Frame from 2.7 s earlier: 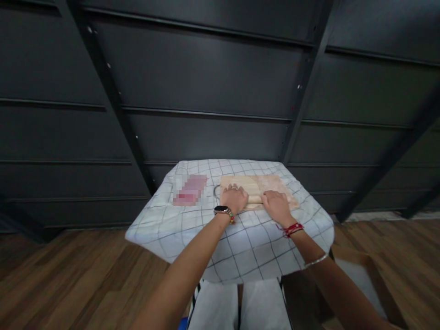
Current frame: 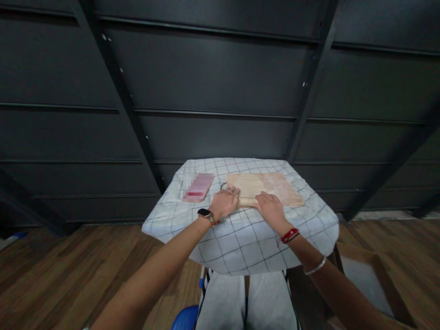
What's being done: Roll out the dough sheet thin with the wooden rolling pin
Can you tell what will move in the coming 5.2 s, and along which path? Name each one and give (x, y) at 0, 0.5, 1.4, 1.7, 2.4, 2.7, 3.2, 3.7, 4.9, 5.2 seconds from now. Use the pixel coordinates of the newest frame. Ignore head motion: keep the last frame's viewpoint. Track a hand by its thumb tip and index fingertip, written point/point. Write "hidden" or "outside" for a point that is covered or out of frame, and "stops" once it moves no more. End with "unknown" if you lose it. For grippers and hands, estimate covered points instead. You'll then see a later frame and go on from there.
wooden rolling pin: (248, 203) (247, 189) (241, 200) (242, 200) (256, 188) (256, 185) (256, 184) (255, 187) stops
left hand: (237, 197)/(238, 193) (238, 179)/(239, 174) (236, 190)/(240, 185) (236, 189)/(239, 183) (248, 178)/(249, 175) (248, 175)/(249, 172) (251, 174)/(249, 172) unknown
right hand: (253, 205)/(256, 201) (252, 194)/(256, 191) (248, 205)/(244, 196) (254, 202)/(244, 195) (261, 184)/(261, 181) (261, 178)/(261, 176) (261, 178)/(259, 177) (259, 189)/(259, 184) (259, 183)/(258, 180) (260, 185)/(259, 181)

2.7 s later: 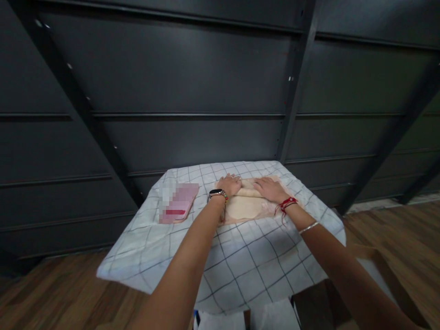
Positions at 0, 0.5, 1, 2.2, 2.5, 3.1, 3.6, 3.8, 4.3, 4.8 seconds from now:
right hand: (254, 185)/(253, 182) (254, 184)/(251, 182) (253, 198)/(252, 191) (252, 191)/(251, 187) (254, 193)/(252, 188) (252, 180)/(250, 181) (253, 187)/(252, 190) (254, 191)/(253, 191) (254, 181)/(250, 182) (253, 182)/(250, 183)

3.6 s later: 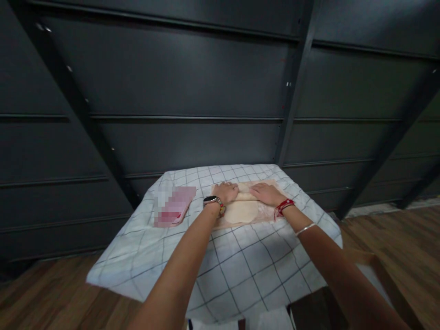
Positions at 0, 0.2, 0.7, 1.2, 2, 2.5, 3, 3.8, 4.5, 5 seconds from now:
left hand: (236, 189)/(235, 193) (237, 192)/(236, 195) (236, 182)/(235, 185) (236, 184)/(235, 187) (237, 187)/(234, 191) (236, 180)/(233, 177) (238, 192)/(237, 192) (238, 175)/(240, 172) (238, 176)/(240, 173) (237, 192)/(240, 188)
right hand: (250, 191)/(249, 193) (252, 195)/(251, 194) (251, 184)/(248, 185) (251, 186)/(248, 186) (252, 187)/(252, 190) (252, 181)/(252, 184) (256, 192)/(253, 194) (253, 181)/(253, 183) (252, 182)/(252, 184) (251, 195)/(253, 194)

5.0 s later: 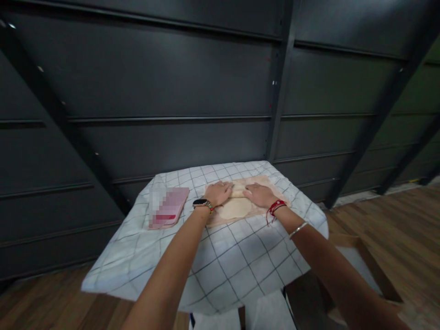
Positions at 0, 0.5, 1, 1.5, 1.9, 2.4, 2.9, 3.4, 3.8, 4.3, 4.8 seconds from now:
wooden rolling pin: (239, 193) (239, 190) (240, 185) (237, 191) (239, 192) (238, 186) (241, 184) (236, 188) (236, 189) (239, 184) (236, 187)
left hand: (231, 189)/(233, 186) (230, 179)/(233, 175) (231, 171)/(233, 167) (229, 184)/(230, 183) (234, 190)/(230, 181) (232, 173)/(232, 169) (235, 170)/(234, 167) (231, 181)/(231, 179) (230, 184)/(230, 181) (230, 174)/(229, 178) (231, 179)/(233, 179)
right hand: (244, 191)/(246, 191) (243, 184)/(245, 184) (245, 175)/(247, 177) (242, 189)/(244, 188) (241, 193)/(244, 183) (241, 178)/(243, 169) (244, 173)/(246, 169) (241, 186)/(242, 181) (242, 188)/(243, 184) (243, 176)/(245, 179) (239, 182)/(237, 184)

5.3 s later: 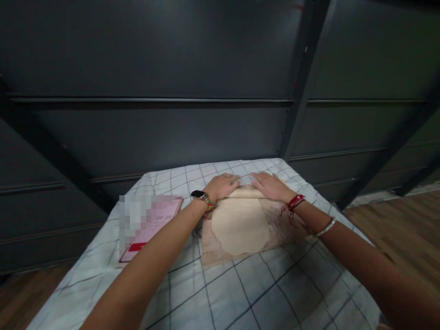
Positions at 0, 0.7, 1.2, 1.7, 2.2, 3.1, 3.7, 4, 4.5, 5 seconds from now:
left hand: (239, 182)/(240, 180) (241, 187)/(241, 188) (241, 187)/(240, 190) (241, 187)/(241, 189) (242, 187)/(242, 187) (239, 183)/(240, 183) (239, 171)/(236, 172) unknown
right hand: (252, 182)/(250, 176) (252, 189)/(247, 182) (252, 191)/(246, 184) (251, 190)/(247, 182) (251, 189)/(248, 179) (250, 183)/(247, 174) (252, 177)/(252, 168) (251, 180)/(250, 173) (251, 188)/(249, 182) (252, 183)/(251, 179)

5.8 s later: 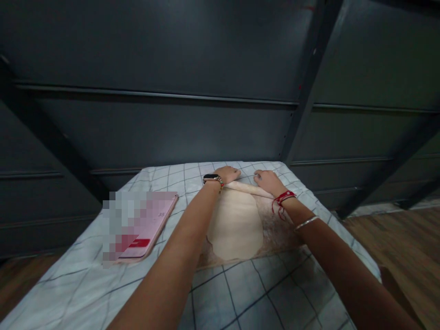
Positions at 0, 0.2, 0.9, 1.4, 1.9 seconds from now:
right hand: (255, 177)/(254, 175) (255, 179)/(254, 178) (251, 184)/(250, 187) stops

